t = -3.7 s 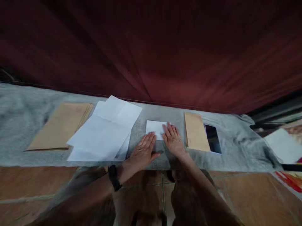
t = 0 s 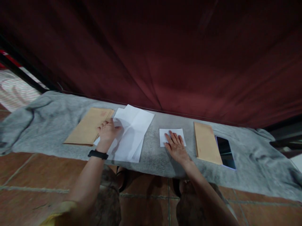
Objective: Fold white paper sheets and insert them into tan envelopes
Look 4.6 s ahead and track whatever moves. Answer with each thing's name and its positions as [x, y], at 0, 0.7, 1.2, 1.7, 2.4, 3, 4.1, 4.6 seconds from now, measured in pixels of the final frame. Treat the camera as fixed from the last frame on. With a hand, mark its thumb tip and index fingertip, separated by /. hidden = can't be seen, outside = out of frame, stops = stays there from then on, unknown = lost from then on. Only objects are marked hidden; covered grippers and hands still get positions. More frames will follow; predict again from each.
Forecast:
left hand: [120, 127]/[112, 122] [115, 129]/[107, 125] [106, 134]/[105, 128] [114, 134]/[110, 132] [117, 127]/[116, 119] [167, 154]/[170, 144] [157, 150]/[161, 149] [159, 144]/[164, 134]

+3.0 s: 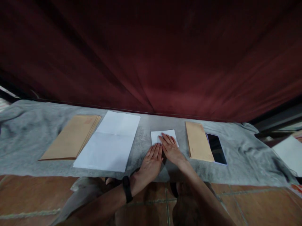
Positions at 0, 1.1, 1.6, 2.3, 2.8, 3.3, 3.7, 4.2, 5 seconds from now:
left hand: [160, 158]/[162, 148] [150, 155]/[154, 154] [152, 148]/[156, 137] [155, 147]/[153, 136] [155, 147]/[153, 135] [155, 147]/[153, 136] [154, 149]/[153, 138] [158, 163]/[156, 148] [161, 164]/[158, 151]
right hand: [164, 145]/[159, 138] [156, 147]/[154, 138] [158, 147]/[156, 138] [168, 147]/[168, 137] [174, 147]/[174, 138] [158, 146]/[157, 137] [159, 144]/[158, 135] [159, 143]/[159, 135] [161, 140]/[163, 132]

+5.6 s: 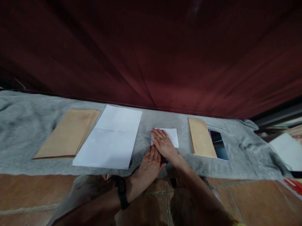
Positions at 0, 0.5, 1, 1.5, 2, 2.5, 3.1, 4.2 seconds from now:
left hand: [164, 162]/[159, 150] [165, 163]/[159, 149] [164, 164]/[159, 148] [162, 160]/[156, 150] [159, 156]/[156, 151] [153, 147]/[153, 149] [156, 147]/[156, 144] [157, 146]/[158, 135]
right hand: [153, 140]/[150, 132] [154, 137]/[152, 129] [161, 137]/[161, 129] [164, 138]/[164, 130] [161, 141]/[156, 134] [156, 145]/[153, 136] [160, 144]/[158, 135] [167, 142]/[168, 133]

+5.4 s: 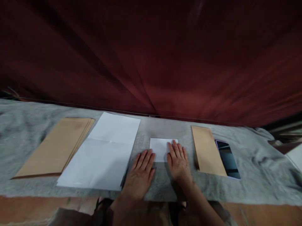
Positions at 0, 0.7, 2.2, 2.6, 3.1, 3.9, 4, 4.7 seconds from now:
left hand: [153, 170]/[156, 157] [158, 163]/[159, 150] [154, 156]/[157, 145] [157, 157]/[157, 144] [159, 159]/[156, 144] [154, 160]/[155, 147] [151, 160]/[154, 148] [157, 184]/[154, 164]
right hand: [169, 156]/[169, 144] [167, 154]/[168, 143] [159, 153]/[159, 143] [163, 153]/[164, 143] [170, 154]/[171, 142] [162, 156]/[161, 144] [161, 157]/[161, 144] [163, 159]/[163, 144]

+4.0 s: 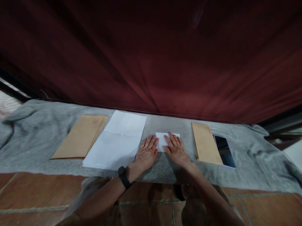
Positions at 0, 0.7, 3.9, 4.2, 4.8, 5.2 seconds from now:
tan envelope: [79, 136] [79, 136] hidden [122, 128] [121, 137] [129, 137]
left hand: [156, 150]/[158, 140] [162, 169]/[159, 153] unknown
right hand: [165, 148]/[165, 137] [166, 150]/[166, 137] [160, 150]/[158, 141] stops

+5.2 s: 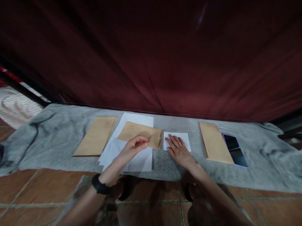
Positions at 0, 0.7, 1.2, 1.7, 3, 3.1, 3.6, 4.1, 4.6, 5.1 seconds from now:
tan envelope: [141, 135] [141, 135] [139, 134] [138, 134] [132, 144] stops
left hand: [148, 145]/[148, 143] [161, 170]/[160, 166] [150, 144]/[152, 137] [149, 143]/[151, 128] [156, 140]/[152, 130] [157, 144]/[152, 131] [157, 145]/[155, 134] [158, 147]/[157, 137] [154, 153]/[151, 134] [152, 156]/[151, 130]
right hand: [169, 149]/[166, 140] [169, 149]/[166, 140] [169, 148]/[166, 140] [169, 148]/[166, 140] [169, 147]/[166, 139] [169, 147]/[166, 139] [166, 145]/[162, 138] [163, 140]/[159, 135] [158, 140]/[154, 135] [156, 142]/[153, 142]

